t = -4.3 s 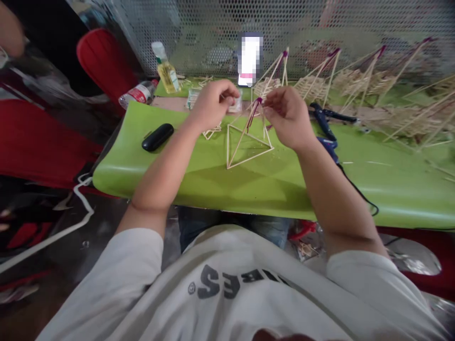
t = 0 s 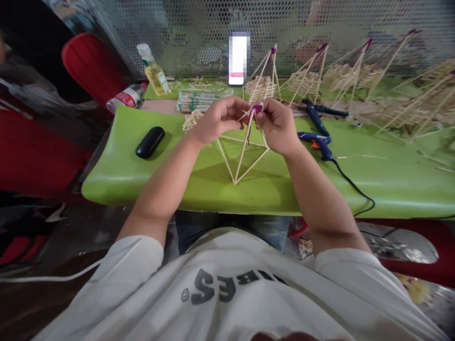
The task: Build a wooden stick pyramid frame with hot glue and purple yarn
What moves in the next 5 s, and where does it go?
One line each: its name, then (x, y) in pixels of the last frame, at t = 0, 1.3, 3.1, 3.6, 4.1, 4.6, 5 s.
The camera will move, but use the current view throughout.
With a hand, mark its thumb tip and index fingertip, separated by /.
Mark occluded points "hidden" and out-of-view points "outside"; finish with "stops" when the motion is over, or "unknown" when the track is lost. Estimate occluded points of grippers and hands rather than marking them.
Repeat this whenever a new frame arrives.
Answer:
purple yarn strand: (253, 115) (251, 116) (253, 117) (252, 122) (251, 124) (251, 125) (252, 121)
left hand: (247, 124)/(248, 114) (225, 100)/(229, 110) (249, 133)/(245, 131) unknown
right hand: (256, 113)/(254, 117) (258, 112)/(256, 118) (262, 111)/(258, 117) (257, 122)/(256, 125) (255, 137)/(258, 121) (259, 144)/(260, 150) (240, 140)/(240, 140)

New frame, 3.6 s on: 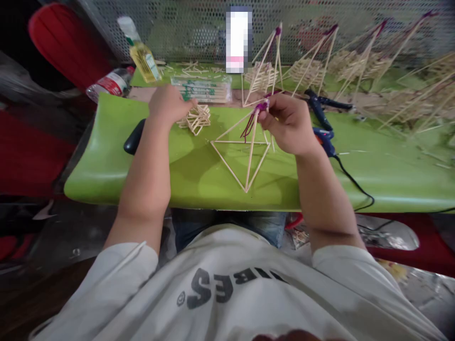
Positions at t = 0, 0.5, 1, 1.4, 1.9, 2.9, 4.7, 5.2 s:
wooden stick pyramid frame: (246, 150) (246, 150) (247, 150) (246, 144) (244, 147) (244, 143) stops
right hand: (260, 115)/(258, 119) (257, 132)/(260, 113) (261, 140)/(262, 147) (240, 134)/(240, 134) (232, 139)/(237, 144) (234, 138)/(236, 141) (236, 133)/(237, 136) (233, 134)/(235, 139)

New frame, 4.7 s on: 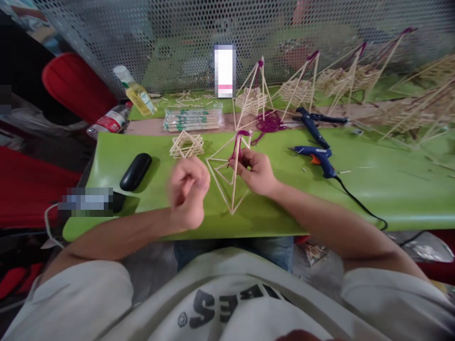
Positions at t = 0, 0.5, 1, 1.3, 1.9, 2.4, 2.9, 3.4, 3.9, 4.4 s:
purple yarn strand: (237, 144) (235, 148) (237, 151) (237, 154) (242, 147) stops
small wooden stick triangle: (225, 171) (227, 176) (230, 176) (229, 179) (228, 170) (231, 172) (234, 174) (232, 170) (231, 172) (232, 174)

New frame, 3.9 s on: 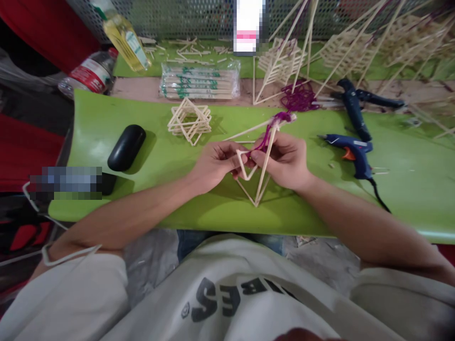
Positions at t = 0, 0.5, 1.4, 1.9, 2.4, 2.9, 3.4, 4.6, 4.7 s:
purple yarn strand: (268, 132) (270, 133) (268, 138) (267, 140) (267, 142) stops
small wooden stick triangle: (247, 163) (248, 165) (244, 169) (244, 169) (244, 171) (246, 174) (244, 172) (250, 180) (249, 180)
left hand: (252, 158)/(248, 159) (252, 168)/(249, 160) (254, 165)/(248, 161) (246, 162)/(245, 161) (242, 170)/(246, 160) (254, 178)/(247, 166) (254, 177)/(246, 172) (243, 168)/(249, 167) (243, 167)/(248, 167)
right hand: (251, 158)/(253, 154) (252, 162)/(254, 156) (249, 175)/(252, 161) (249, 175)/(253, 162) (248, 173)/(252, 164) (249, 171)/(252, 165) (249, 172)/(252, 166) (251, 183)/(250, 168) (250, 183)/(250, 168)

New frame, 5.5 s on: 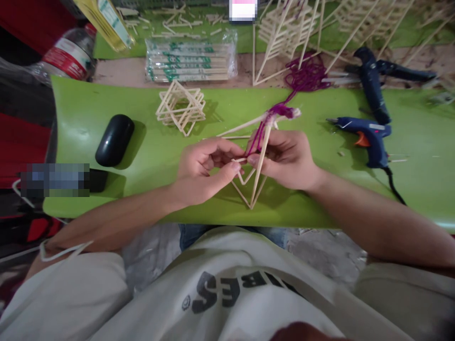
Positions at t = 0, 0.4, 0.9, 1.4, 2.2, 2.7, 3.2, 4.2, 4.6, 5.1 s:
purple yarn strand: (261, 129) (261, 128) (261, 128) (262, 127) (263, 126) (265, 125) stops
small wooden stick triangle: (244, 170) (243, 169) (243, 169) (245, 167) (245, 165) (245, 164) (246, 163) (247, 158) stops
left hand: (244, 169)/(247, 159) (245, 167)/(245, 160) (245, 167)/(244, 159) (246, 162)/(243, 155) (247, 156)/(245, 151) (249, 157)/(245, 153) (244, 155)/(244, 151) (249, 152)/(241, 150) (246, 151)/(240, 148) (252, 152)/(238, 147)
right hand: (245, 174)/(248, 162) (241, 173)/(245, 162) (239, 170)/(247, 161) (237, 162)/(248, 158) (238, 160)/(247, 155) (240, 160)/(246, 152) (260, 151)/(258, 154) (261, 152)/(266, 144) (259, 151)/(264, 148) (248, 162)/(256, 152)

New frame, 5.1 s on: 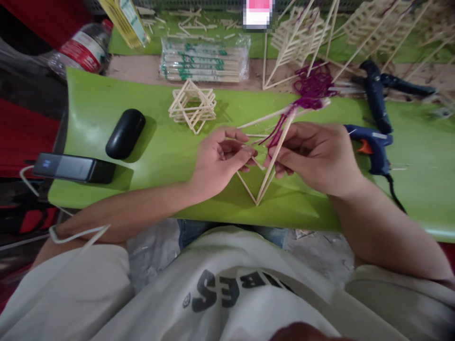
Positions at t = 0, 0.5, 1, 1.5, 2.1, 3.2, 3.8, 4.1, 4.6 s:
left hand: (265, 151)/(249, 146) (275, 165)/(255, 148) (274, 168)/(261, 147) (267, 157)/(251, 143) (267, 159)/(252, 146) (268, 163)/(261, 138) (264, 154)/(254, 136) (261, 151)/(255, 139) (250, 154)/(258, 148)
right hand: (262, 160)/(269, 152) (260, 161)/(265, 149) (266, 158)/(266, 150) (281, 151)/(279, 142) (263, 157)/(265, 158) (253, 148)/(258, 148) (253, 151)/(258, 149) (253, 155)/(256, 153) (249, 165)/(252, 156)

